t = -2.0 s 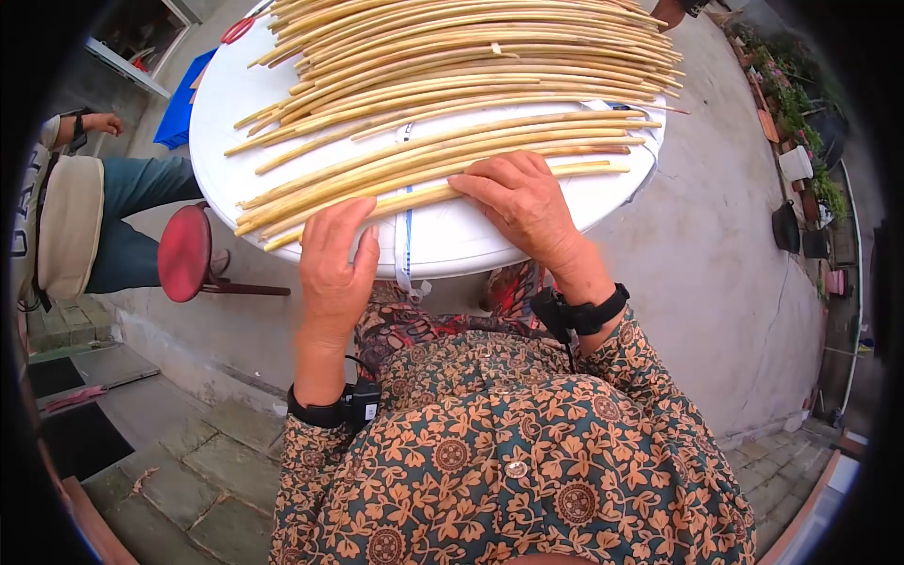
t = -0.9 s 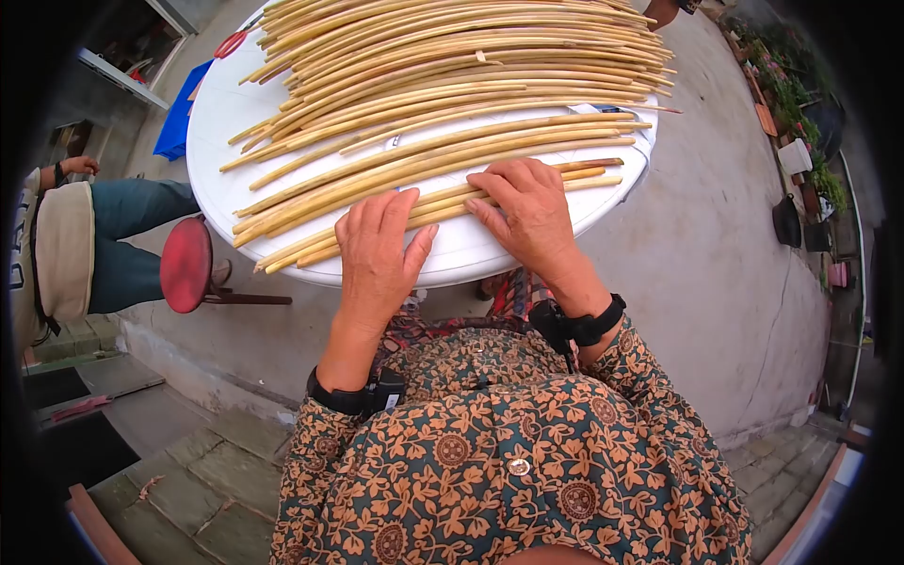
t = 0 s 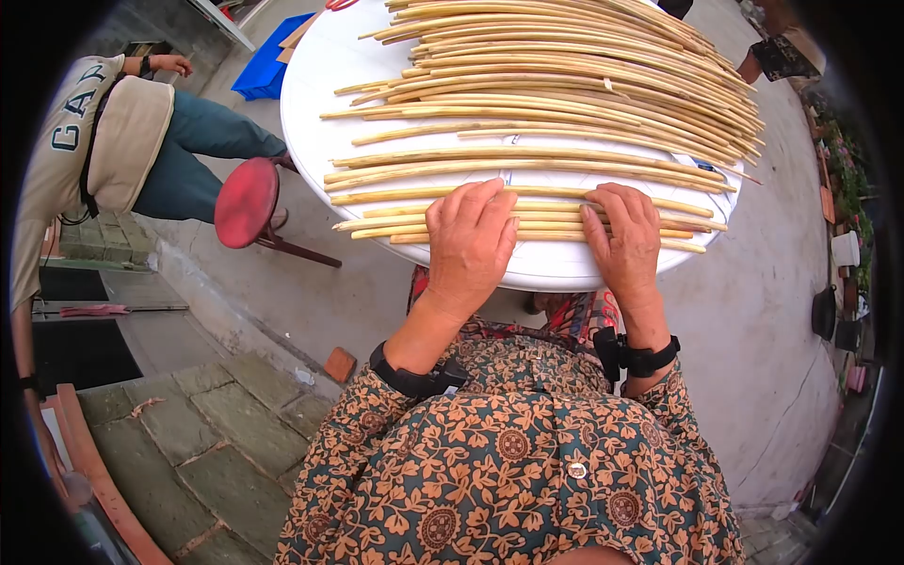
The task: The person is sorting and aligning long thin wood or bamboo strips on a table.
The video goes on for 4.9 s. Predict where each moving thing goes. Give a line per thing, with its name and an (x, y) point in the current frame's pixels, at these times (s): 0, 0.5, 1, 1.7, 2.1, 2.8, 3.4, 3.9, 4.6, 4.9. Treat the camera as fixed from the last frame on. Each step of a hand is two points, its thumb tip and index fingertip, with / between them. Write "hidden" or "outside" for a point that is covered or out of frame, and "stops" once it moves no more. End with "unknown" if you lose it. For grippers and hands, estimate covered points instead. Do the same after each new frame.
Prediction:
bunch of aligned bamboo sticks: (540, 220) (528, 217) (532, 216) (571, 222) (561, 208) (542, 208) (549, 211) (538, 207) (543, 206) (544, 200)
thin bamboo stick: (511, 127) (511, 127) (511, 127) (511, 127) (511, 127) (513, 126) (534, 145) (506, 168) (514, 170) (514, 170)
left hand: (511, 221)/(512, 197) (407, 190)/(398, 170) (416, 192)/(411, 176) (477, 148)/(486, 141) (490, 163)/(502, 153) (473, 124)/(474, 116) (429, 155)/(433, 146) (439, 178)/(447, 166) (492, 160)/(507, 134) (499, 113)/(507, 99)
right hand: (587, 211)/(592, 199) (586, 210)/(591, 191) (588, 209)/(598, 188) (590, 209)/(599, 191) (579, 210)/(595, 174) (572, 211)/(584, 178) stops

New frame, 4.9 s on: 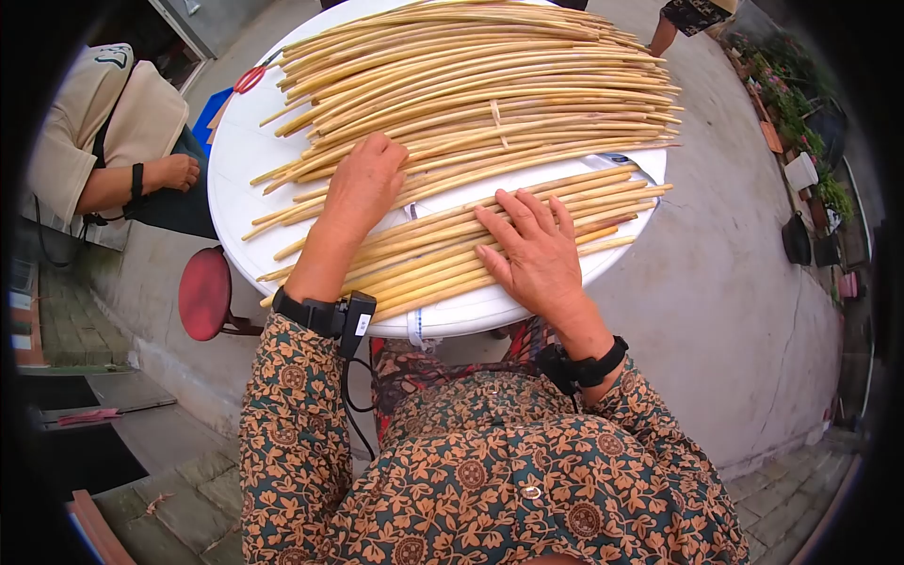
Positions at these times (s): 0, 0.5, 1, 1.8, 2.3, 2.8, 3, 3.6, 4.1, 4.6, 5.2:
bunch of aligned bamboo sticks: (452, 247) (460, 244) (468, 240) (503, 241) (469, 248) (450, 253) (445, 253) (441, 258) (465, 249) (632, 177) (502, 239)
left hand: (396, 171)/(400, 155) (391, 141)/(390, 140) (424, 159)/(419, 152) (505, 71)/(518, 10) outside (106, 173)/(91, 157) (95, 166)/(85, 146) (210, 38)/(220, 12) unknown

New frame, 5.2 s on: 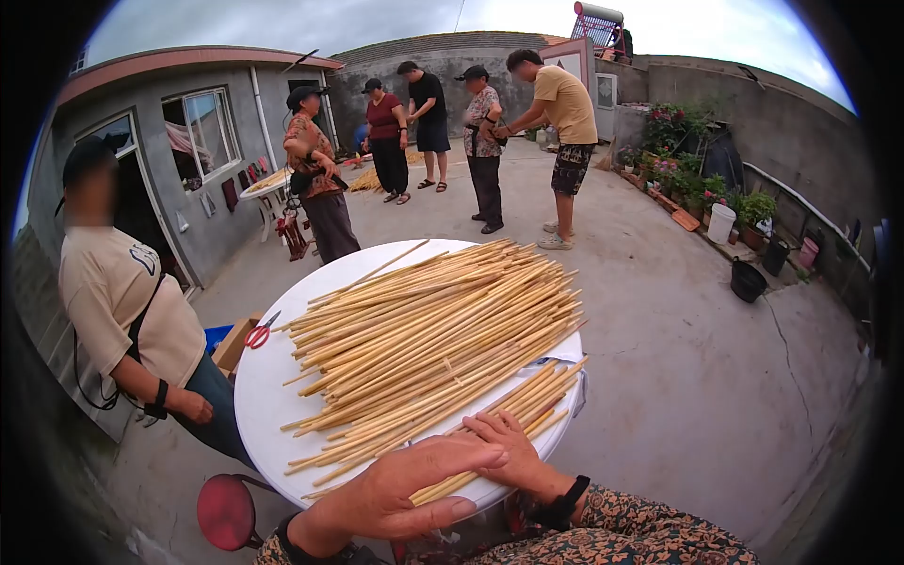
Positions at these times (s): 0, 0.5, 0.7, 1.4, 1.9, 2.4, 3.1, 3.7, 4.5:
bunch of aligned bamboo sticks: (473, 445) (437, 464) (433, 465) (440, 463) (442, 462) (453, 460) stops
left hand: (468, 500)/(494, 442) (151, 361)/(133, 344) (153, 376)/(140, 371) (441, 393)/(457, 366) (434, 482)/(425, 460) (435, 471)/(428, 449) (437, 473)/(431, 455) stops

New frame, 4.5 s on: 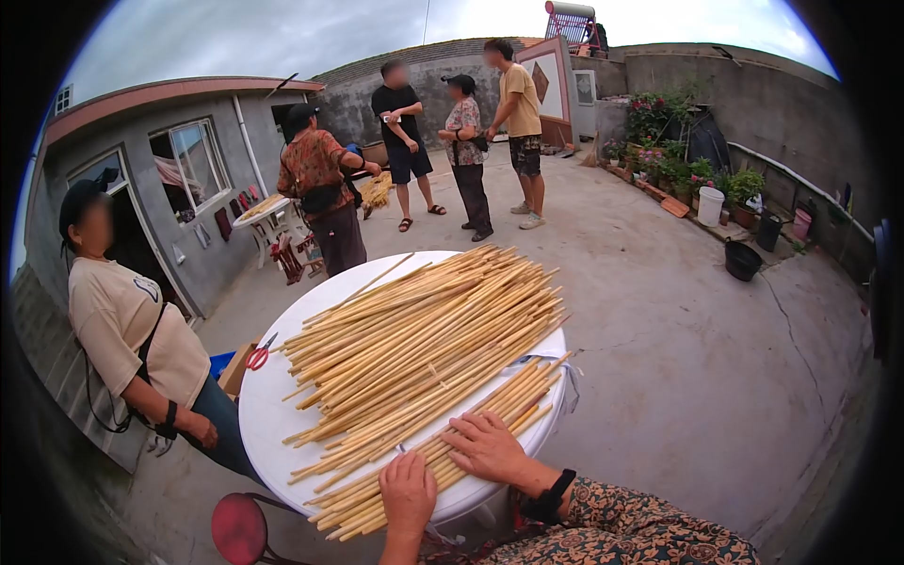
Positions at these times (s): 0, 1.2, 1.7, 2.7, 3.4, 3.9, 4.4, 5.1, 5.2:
long bamboo stick: hidden hidden hidden (425, 414) (426, 414) (442, 411) (445, 408) (449, 357) (453, 351)
left hand: (428, 473)/(421, 456) (426, 483)/(419, 462) (403, 463)/(392, 448) (405, 471)/(395, 455) (366, 458)/(365, 456) (343, 466)/(348, 462) (340, 460)/(343, 457) (355, 453)/(355, 448) (354, 453)/(355, 449)
right hand: (453, 455)/(446, 433) (453, 461)/(445, 440) (438, 438)/(436, 414) (433, 425)/(427, 413) (445, 407)/(439, 404) (451, 404)/(450, 405) (456, 400)/(455, 401) (466, 354)/(459, 353) (472, 348)/(465, 347)

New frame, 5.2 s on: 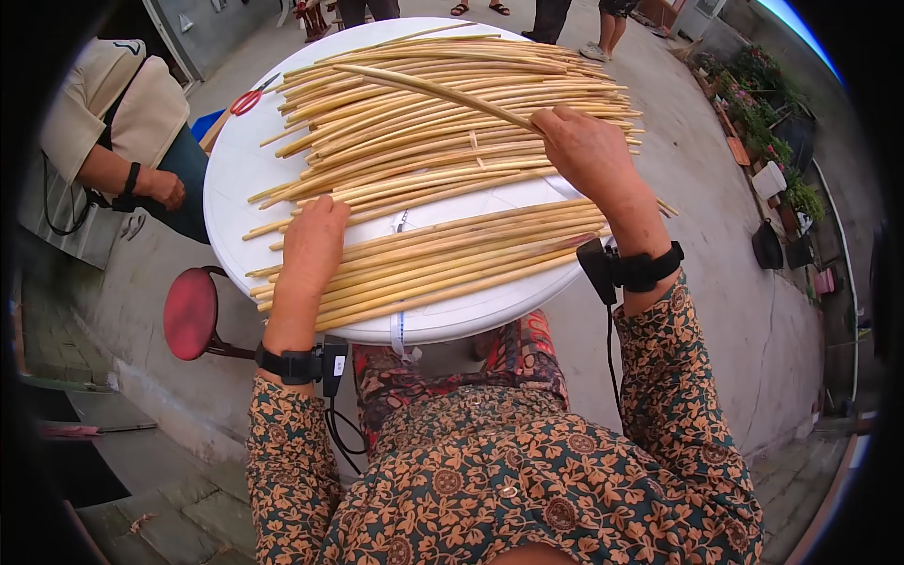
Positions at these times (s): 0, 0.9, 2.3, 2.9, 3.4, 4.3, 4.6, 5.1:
long bamboo stick: (525, 124) (494, 144) hidden hidden hidden hidden hidden hidden
thin bamboo stick: hidden hidden (462, 165) (479, 146) (446, 218) (436, 232) stops
left hand: (336, 224)/(338, 219) (343, 261)/(344, 251) (405, 256)/(379, 227) (403, 255)/(380, 228) (391, 248)/(373, 223) (404, 258)/(384, 234) stops
right hand: (553, 132)/(542, 127) (514, 147)/(498, 142) (461, 169)/(454, 169) (433, 166)/(419, 157) (409, 234)/(404, 221) (465, 169)/(459, 171) stops

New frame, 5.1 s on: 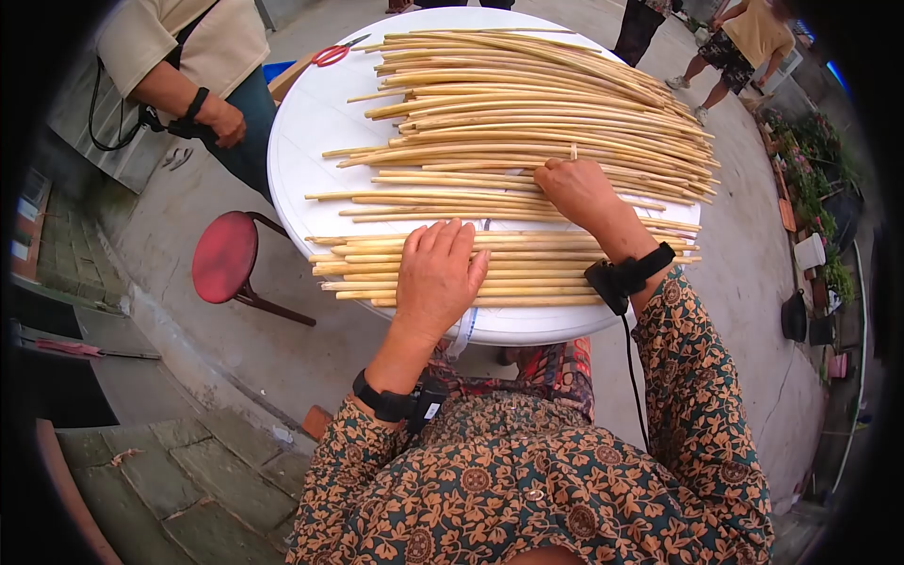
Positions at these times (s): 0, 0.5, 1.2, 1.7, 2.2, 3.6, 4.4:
bunch of aligned bamboo sticks: (501, 267) (508, 264) (530, 263) (527, 260) (528, 261) (524, 261) (519, 260)
thin bamboo stick: (537, 181) (563, 192) (548, 236) (528, 231) stops
left hand: (483, 256)/(469, 227) (482, 252)/(470, 224) (478, 223)/(474, 208) (489, 161)/(497, 148) (487, 134)/(488, 130) (499, 163)/(505, 159) (487, 158)/(486, 147)
right hand: (554, 183)/(549, 185) (569, 195)/(564, 187) (541, 242)/(545, 232) (540, 246)/(545, 228) (540, 245)/(544, 229) stops

